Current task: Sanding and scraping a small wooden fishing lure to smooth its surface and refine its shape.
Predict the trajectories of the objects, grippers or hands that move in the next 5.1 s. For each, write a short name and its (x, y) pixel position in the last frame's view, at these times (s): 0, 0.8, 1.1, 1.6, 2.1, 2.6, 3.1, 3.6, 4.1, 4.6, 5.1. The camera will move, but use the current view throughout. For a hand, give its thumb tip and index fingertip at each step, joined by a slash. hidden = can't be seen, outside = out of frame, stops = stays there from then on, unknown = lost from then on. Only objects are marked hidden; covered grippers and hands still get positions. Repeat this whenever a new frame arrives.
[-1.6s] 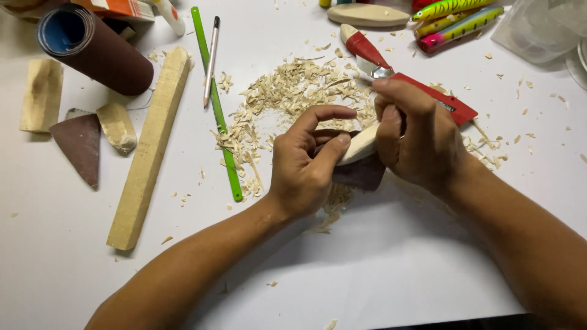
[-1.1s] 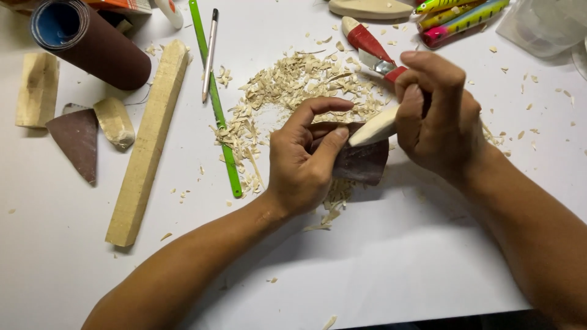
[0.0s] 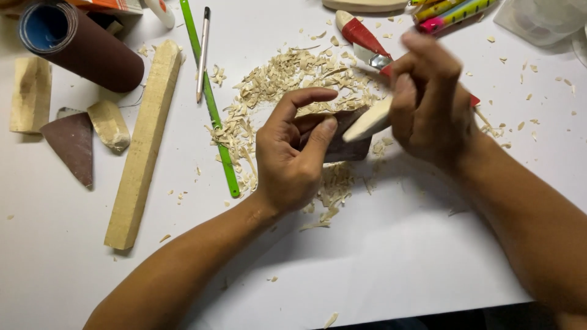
pale carved wooden lure blank: (373, 117) (356, 136) (392, 90) (337, 111) (341, 114) (333, 95) (299, 82) (314, 102) (327, 120) (330, 112) (342, 105)
folded maroon sandpaper piece: (343, 139) (342, 128) (325, 124) (320, 124) (328, 135) (333, 119) (342, 110) (380, 73) (365, 121) (381, 100) (395, 86)
left hand: (334, 123)/(336, 97) (338, 121)/(337, 96) (301, 98)/(301, 74) (349, 125)/(333, 87) (307, 89)/(337, 101) (338, 113)/(324, 87) (304, 94)/(288, 79) (327, 114)/(304, 110) (345, 126)/(342, 94) (342, 119)/(335, 117) (342, 126)/(345, 124)
right hand: (409, 79)/(411, 45) (380, 98)/(370, 91) (441, 52)/(455, 19) (350, 122)/(370, 87) (346, 126)/(377, 93) (350, 119)/(409, 55) (348, 125)/(384, 56) (371, 104)/(428, 52) (354, 122)/(358, 109) (361, 122)/(379, 98) (386, 93)/(386, 105)

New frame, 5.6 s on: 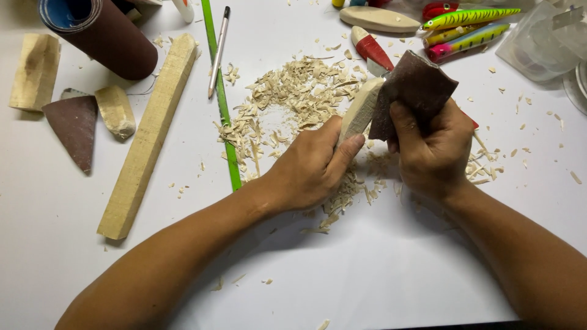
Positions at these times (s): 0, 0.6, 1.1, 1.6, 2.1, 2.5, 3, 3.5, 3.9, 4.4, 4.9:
folded maroon sandpaper piece: (412, 93) (408, 95) (400, 101) (396, 103) (388, 113) (405, 94) (405, 93) (410, 89) (391, 110) stops
right hand: (401, 104)/(400, 124) (399, 100)/(401, 122) (392, 95)/(400, 115) (389, 102)/(398, 120) (383, 113)/(392, 125) (396, 101)/(405, 112) (399, 98)/(408, 109) (403, 97)/(404, 113) (382, 114)/(392, 125) (384, 117)/(393, 133) (379, 116)/(389, 128)

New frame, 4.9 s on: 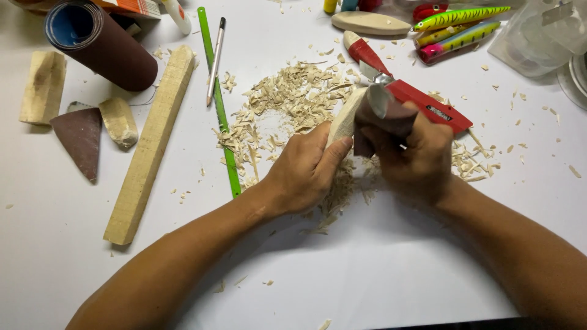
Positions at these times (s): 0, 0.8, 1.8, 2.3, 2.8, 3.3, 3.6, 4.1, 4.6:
pale carved wooden lure blank: (342, 121) (341, 121) (348, 117) (349, 115) (353, 124) (351, 131) (350, 133) (349, 138) (348, 138)
folded maroon sandpaper piece: (382, 116) (379, 119) (398, 95) (399, 93) (411, 87) (398, 97) (394, 97) (384, 104) (384, 107)
left hand: (342, 134)/(336, 153) (344, 135)/(337, 152) (342, 135)/(338, 157) (344, 134)/(339, 154) (356, 144)/(334, 154) (356, 149)/(332, 155) (353, 154)/(331, 151) stops
right hand: (372, 118)/(381, 129) (371, 121)/(382, 131) (381, 105)/(387, 120) (383, 98)/(390, 114) (400, 95)/(403, 111) (385, 104)/(391, 117) (382, 113)/(384, 102) (369, 116)/(365, 105) (369, 116)/(372, 108)

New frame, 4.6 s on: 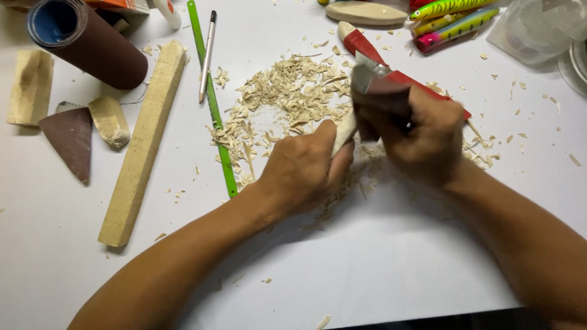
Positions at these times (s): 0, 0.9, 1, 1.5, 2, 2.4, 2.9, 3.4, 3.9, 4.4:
pale carved wooden lure blank: (344, 131) (340, 134) (339, 135) (338, 138) (336, 141) (347, 124) (348, 124) (344, 130) (342, 135) (339, 132)
folded maroon sandpaper piece: (379, 98) (375, 106) (373, 108) (372, 114) (370, 120) (392, 82) (391, 82) (383, 93) (374, 104) (381, 104)
right hand: (364, 108)/(367, 100) (363, 119)/(373, 114) (366, 120)/(373, 113) (361, 126)/(369, 114) (363, 129)/(367, 123) (377, 94)/(379, 86) (378, 92)/(379, 93) (370, 103)/(364, 93) (364, 112)/(364, 102) (370, 110)/(376, 113)

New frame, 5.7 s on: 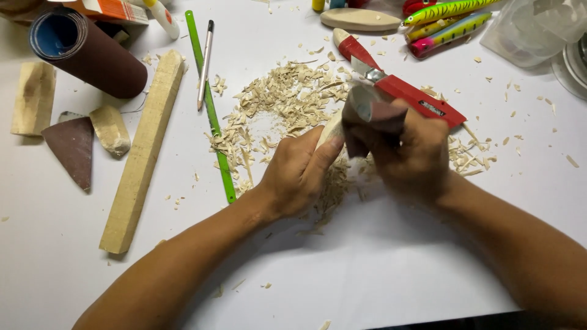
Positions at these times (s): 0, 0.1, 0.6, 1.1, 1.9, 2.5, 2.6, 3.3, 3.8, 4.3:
pale carved wooden lure blank: (330, 129) (340, 119) (338, 119) (338, 116) (334, 117) stops
folded maroon sandpaper piece: (371, 118) (392, 88) (390, 92) (392, 88) (381, 99) (380, 99) (369, 117) (370, 118) (375, 110) (376, 105)
right hand: (362, 124)/(365, 124) (375, 99)/(380, 97) (373, 104)/(377, 103) (375, 103)/(391, 122) (367, 113)/(381, 126) (367, 112)/(388, 137) (360, 128)/(378, 142) (358, 131)/(377, 148) (362, 122)/(375, 138) (361, 118)/(374, 138)

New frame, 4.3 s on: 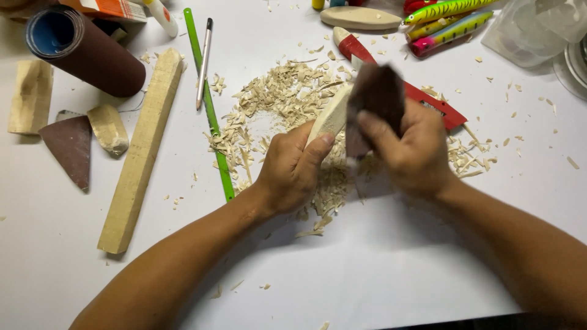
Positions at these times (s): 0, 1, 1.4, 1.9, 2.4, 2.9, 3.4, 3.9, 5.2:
pale carved wooden lure blank: (330, 116) (334, 112) (327, 121) (331, 113) (345, 114) (336, 120) (335, 138) (335, 133) (332, 137)
folded maroon sandpaper piece: (375, 105) (386, 91) (364, 123) (374, 104) (404, 83) (358, 123) (327, 98) stops
left hand: (327, 134)/(320, 156) (328, 133)/(319, 156) (327, 135)/(320, 156) (327, 132)/(322, 156) (336, 140)/(327, 158) (322, 134)/(306, 163) (309, 123)/(299, 159) (346, 146)/(332, 122) (318, 121)/(325, 114)
right hand: (361, 118)/(373, 139) (372, 101)/(392, 131) (350, 137)/(363, 159) (358, 120)/(361, 140) (390, 96)/(416, 129) (360, 115)/(366, 115) (353, 141)/(352, 119) (350, 129)/(348, 115) (348, 144)/(353, 96)

